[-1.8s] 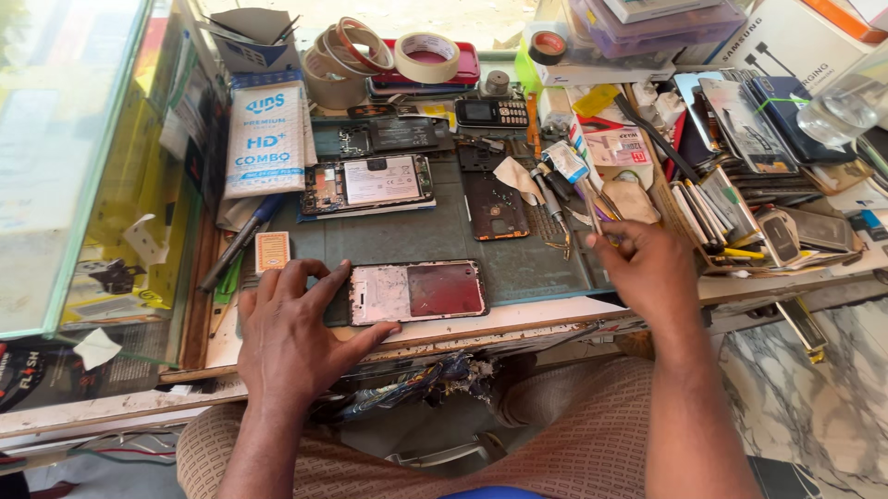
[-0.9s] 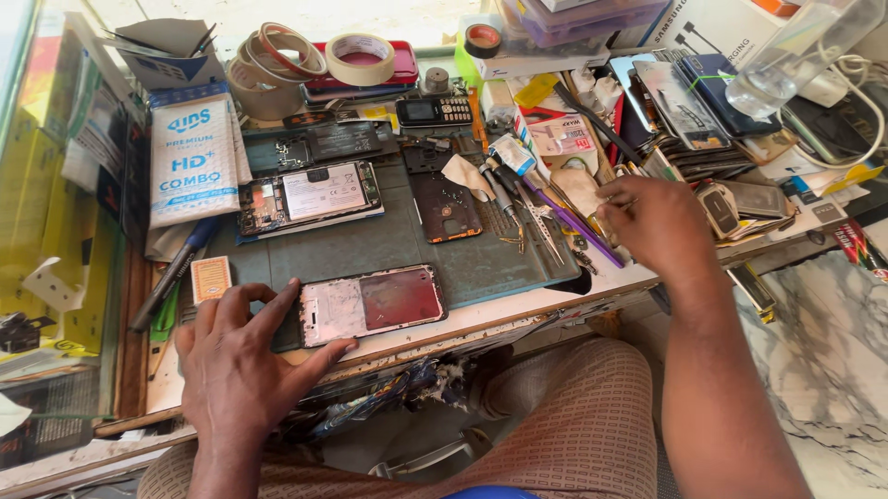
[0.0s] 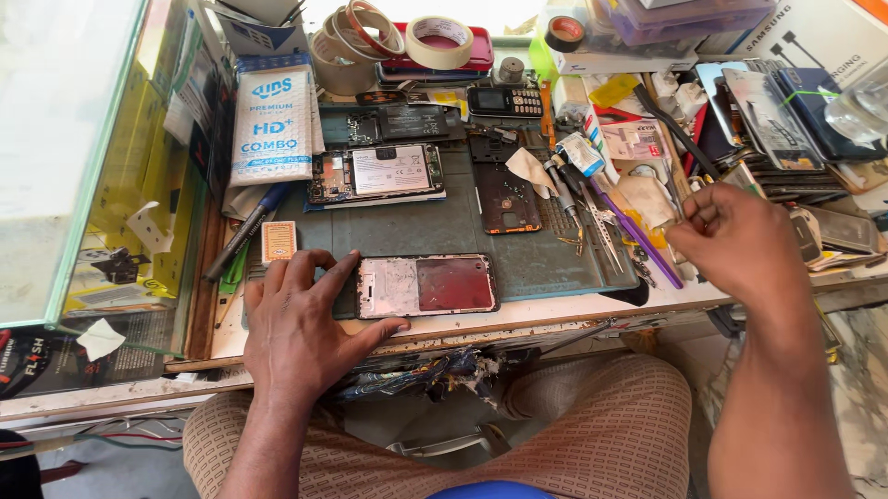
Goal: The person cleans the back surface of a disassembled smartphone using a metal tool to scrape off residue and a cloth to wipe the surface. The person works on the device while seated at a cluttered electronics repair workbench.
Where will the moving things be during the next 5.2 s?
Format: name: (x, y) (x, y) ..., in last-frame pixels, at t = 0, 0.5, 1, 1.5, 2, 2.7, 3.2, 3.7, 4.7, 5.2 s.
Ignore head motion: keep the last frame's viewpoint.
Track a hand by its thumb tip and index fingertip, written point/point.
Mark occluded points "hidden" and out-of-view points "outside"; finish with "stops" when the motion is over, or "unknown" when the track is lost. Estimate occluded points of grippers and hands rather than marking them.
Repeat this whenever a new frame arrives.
thin metal scraper tool: (676, 201) (559, 259) (553, 280) (533, 275) (528, 272) (481, 274) (465, 267) (462, 269) (436, 267) (432, 271)
left hand: (400, 328)/(352, 256) (402, 333)/(349, 252) (399, 331)/(350, 255) (397, 337)/(353, 256) (396, 334)/(349, 259) (396, 337)/(352, 257) (399, 340)/(347, 259) (399, 341)/(347, 257) (395, 338)/(342, 271) (394, 338)/(342, 272)
right hand: (675, 231)/(688, 220) (526, 257)/(518, 243) (504, 279)/(500, 266) (487, 278)/(483, 267) (487, 273)/(485, 261) (435, 279)/(430, 266) (418, 276)/(412, 263) (418, 278)/(411, 265) (397, 276)/(392, 264) (386, 284)/(386, 275)

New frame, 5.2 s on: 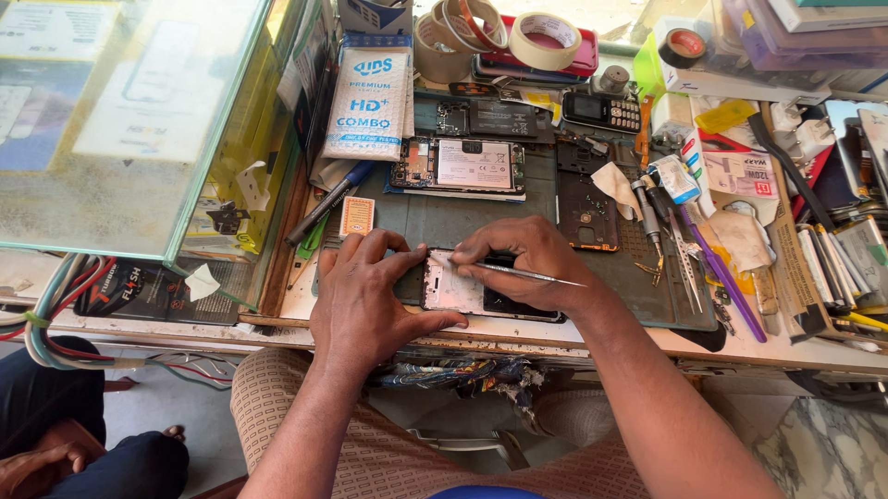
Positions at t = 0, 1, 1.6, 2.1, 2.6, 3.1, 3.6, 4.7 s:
thin metal scraper tool: (513, 272) (604, 195) (530, 318) (520, 304) (519, 305) (503, 297) (517, 290) (513, 286)
right hand: (464, 275)/(465, 266) (619, 243)/(600, 184) (469, 309)/(460, 289) (458, 309)/(456, 298) (454, 305)/(454, 295) (444, 283)/(444, 267) (449, 287)/(450, 279) (450, 284)/(450, 274)

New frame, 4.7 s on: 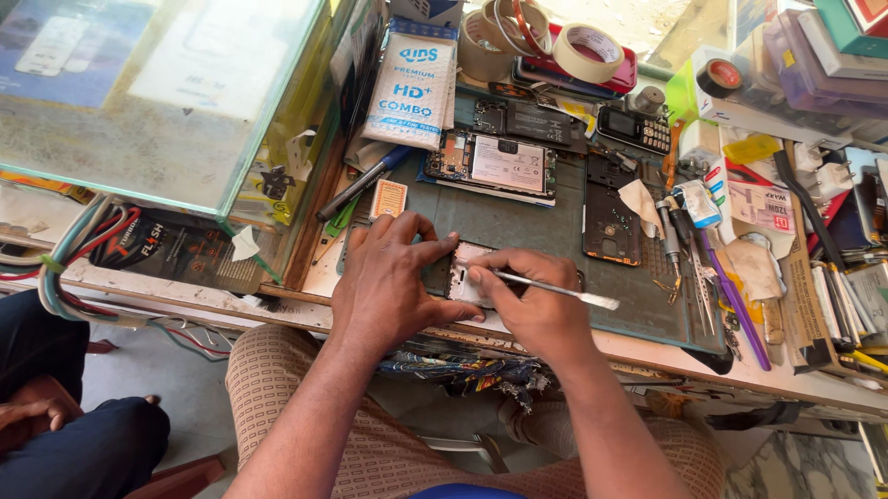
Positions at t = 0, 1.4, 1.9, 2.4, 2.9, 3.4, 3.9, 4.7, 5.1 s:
right hand: (476, 276)/(477, 266) (470, 286)/(470, 276) (470, 294)/(473, 290) (468, 294)/(469, 287) (465, 294)/(472, 292) (467, 293)/(468, 283) (472, 299)/(474, 292) (474, 296)/(469, 286) (471, 289)/(471, 278)

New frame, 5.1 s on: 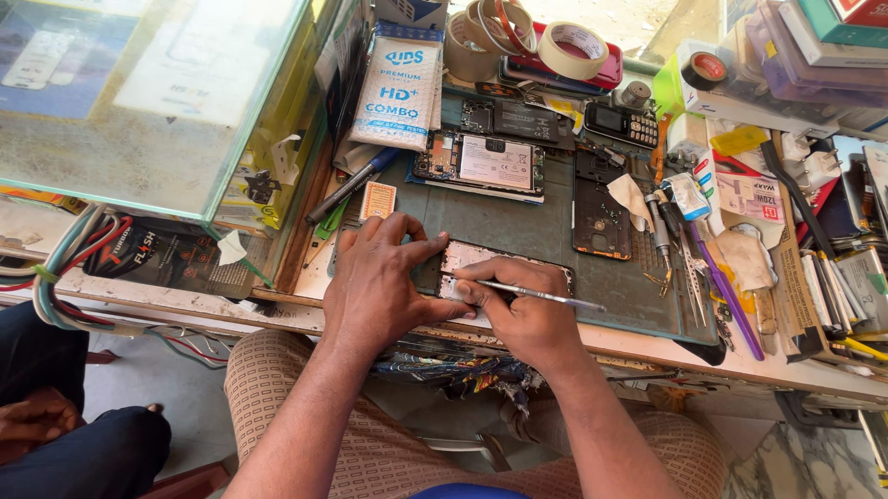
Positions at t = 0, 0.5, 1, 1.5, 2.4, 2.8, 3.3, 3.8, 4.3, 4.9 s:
thin metal scraper tool: (524, 291) (515, 284) (521, 265) (527, 249) (530, 249) (527, 249) (529, 247) (530, 241) stops
right hand: (462, 288)/(462, 277) (461, 272)/(460, 262) (461, 265)/(462, 261) (467, 248)/(467, 248) (462, 262)/(467, 259) (461, 258)/(465, 257) (463, 254)/(465, 254) (470, 240)/(473, 242) (465, 255)/(465, 257) (464, 254)/(462, 257)

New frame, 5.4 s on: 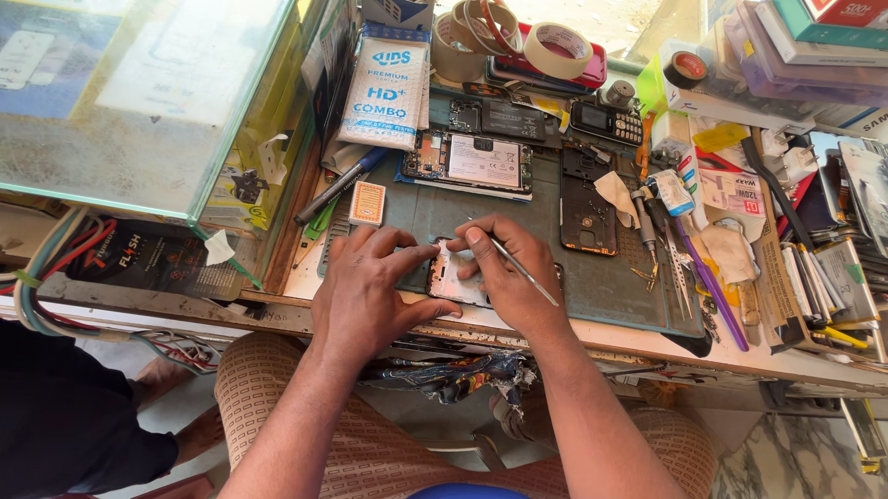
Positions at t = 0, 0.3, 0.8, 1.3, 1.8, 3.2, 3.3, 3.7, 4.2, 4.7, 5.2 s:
left hand: (454, 318)/(432, 252) (453, 318)/(428, 262) (457, 319)/(422, 252) (456, 318)/(424, 252) (457, 319)/(424, 251) (442, 275)/(424, 261) (435, 272)/(421, 262) (427, 243)/(421, 249) (411, 265)/(398, 272) (424, 264)/(420, 262) (438, 315)/(413, 273)
right hand: (468, 231)/(462, 236) (469, 236)/(459, 231) (465, 255)/(463, 250) (466, 250)/(462, 251) (466, 249)/(461, 249) (475, 240)/(468, 239) (474, 240)/(468, 241) (475, 240)/(469, 242) (472, 247)/(462, 239) (463, 261)/(456, 259) (466, 255)/(462, 259)

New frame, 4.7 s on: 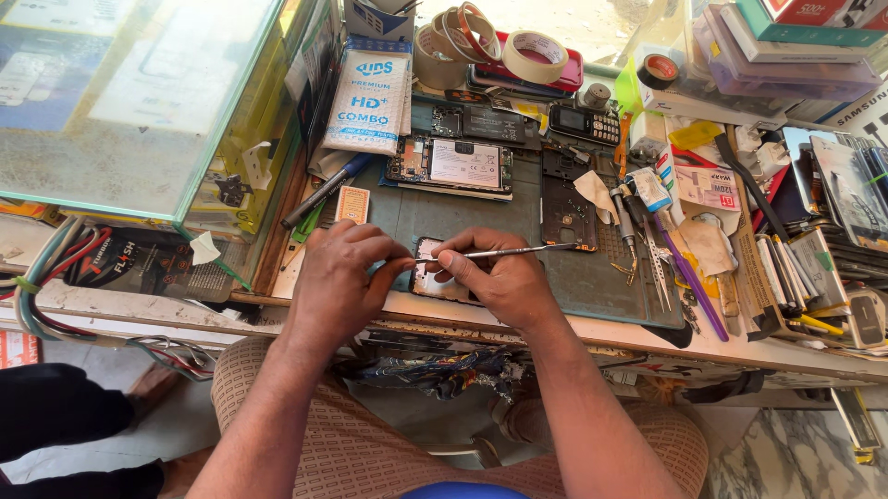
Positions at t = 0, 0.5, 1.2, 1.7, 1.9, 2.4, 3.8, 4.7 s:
thin metal scraper tool: (499, 252) (500, 250) (495, 258) (499, 256) (496, 261) (493, 274) (510, 264) (513, 249)
left hand: (407, 261)/(403, 259) (421, 309)/(396, 270) (425, 308)/(399, 270) (424, 309)/(405, 267) (424, 306)/(405, 268) (425, 308)/(404, 268) (424, 310)/(402, 267) (406, 266)/(400, 270)
right hand: (444, 257)/(438, 256) (447, 252)/(444, 256) (440, 270)/(440, 276) (438, 269)/(440, 272) (436, 276)/(441, 278) (435, 281)/(438, 275) (443, 270)/(443, 274) (461, 244)/(458, 254)

